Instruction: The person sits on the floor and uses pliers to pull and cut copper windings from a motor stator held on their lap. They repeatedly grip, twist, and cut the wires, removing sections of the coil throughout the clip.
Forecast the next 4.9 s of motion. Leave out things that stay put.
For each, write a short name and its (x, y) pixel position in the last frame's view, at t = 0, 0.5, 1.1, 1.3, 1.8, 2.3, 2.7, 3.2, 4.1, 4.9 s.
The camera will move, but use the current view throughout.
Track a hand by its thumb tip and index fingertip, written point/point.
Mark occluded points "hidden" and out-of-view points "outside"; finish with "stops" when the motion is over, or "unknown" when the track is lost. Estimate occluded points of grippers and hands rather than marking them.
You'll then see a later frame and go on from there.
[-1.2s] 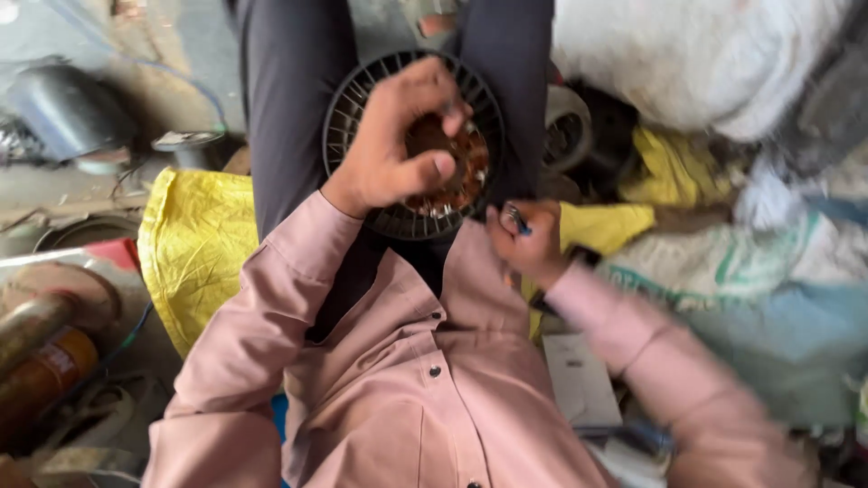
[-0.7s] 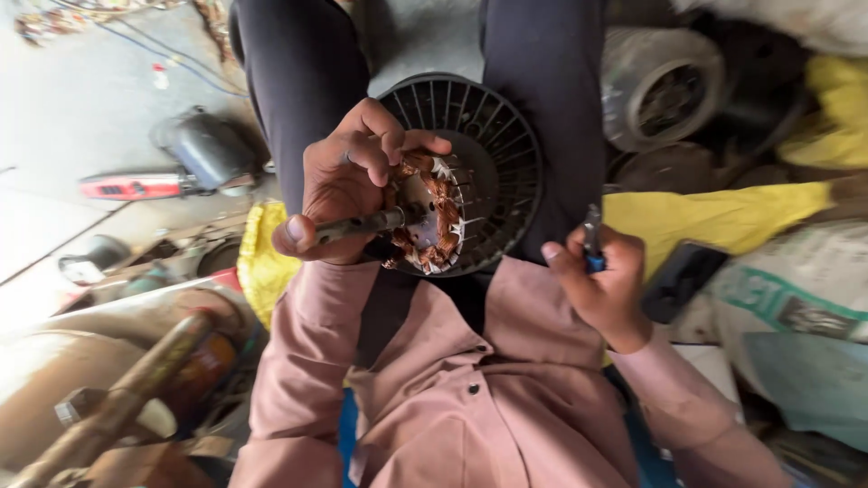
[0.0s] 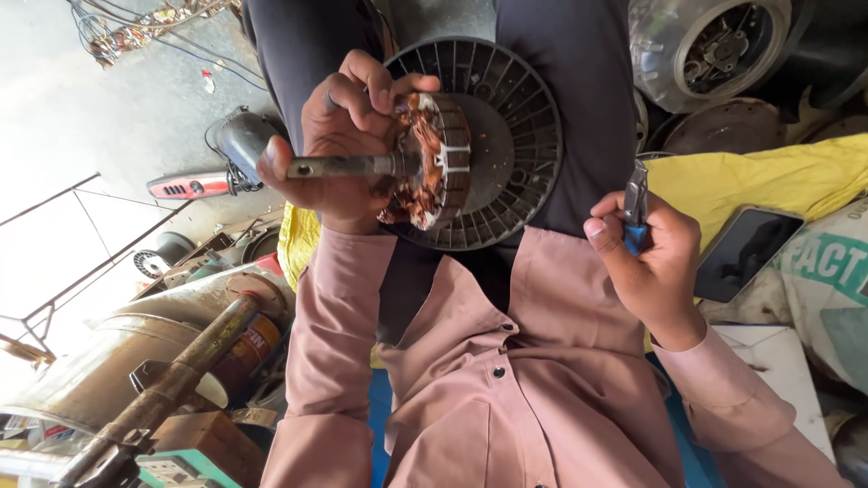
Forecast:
motor stator with copper windings and shaft: (426, 161) (424, 216) (414, 276) (421, 285) (421, 285) (354, 242) (359, 253) (363, 247) (368, 242) (364, 253)
small blue-handled wire cutters: (635, 214) (672, 250) hidden hidden hidden hidden hidden hidden hidden hidden
long-jawed pliers with teal handles: hidden hidden hidden hidden hidden (711, 236) (603, 172) (597, 177) (563, 182) (583, 175)
left hand: (254, 136)/(362, 129) (257, 153)/(358, 145) (430, 180)/(414, 139) (360, 179)/(366, 124) (403, 176)/(401, 126) (490, 195)/(441, 81) (474, 225)/(473, 104) (470, 222)/(475, 87) (472, 215)/(476, 85) (465, 218)/(475, 110)
right hand: (590, 221)/(598, 215) (645, 252)/(649, 247) (644, 261)/(655, 237) (646, 271)/(650, 255) (635, 294)/(634, 287) (712, 280)/(707, 274) (629, 223)/(639, 206) (624, 223)/(626, 207) (588, 226)/(552, 151) (602, 213)/(592, 153)

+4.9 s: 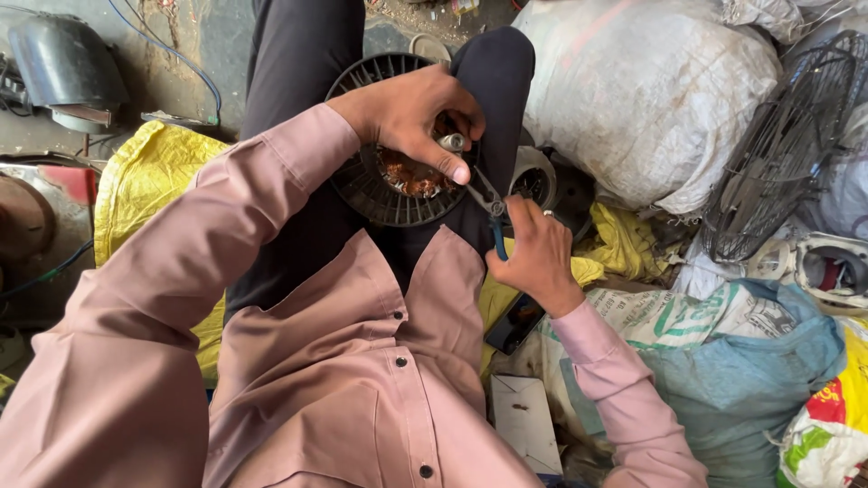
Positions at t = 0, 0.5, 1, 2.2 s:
motor stator with copper windings and shaft: (422, 153) (422, 151) (419, 150) (425, 132)
left hand: (459, 185)/(469, 133) (462, 189)/(472, 136) (460, 190)/(473, 138) (471, 145)/(455, 107)
right hand: (494, 246)/(508, 201) (497, 233)/(503, 184) (500, 227)/(505, 185) (487, 233)/(496, 192)

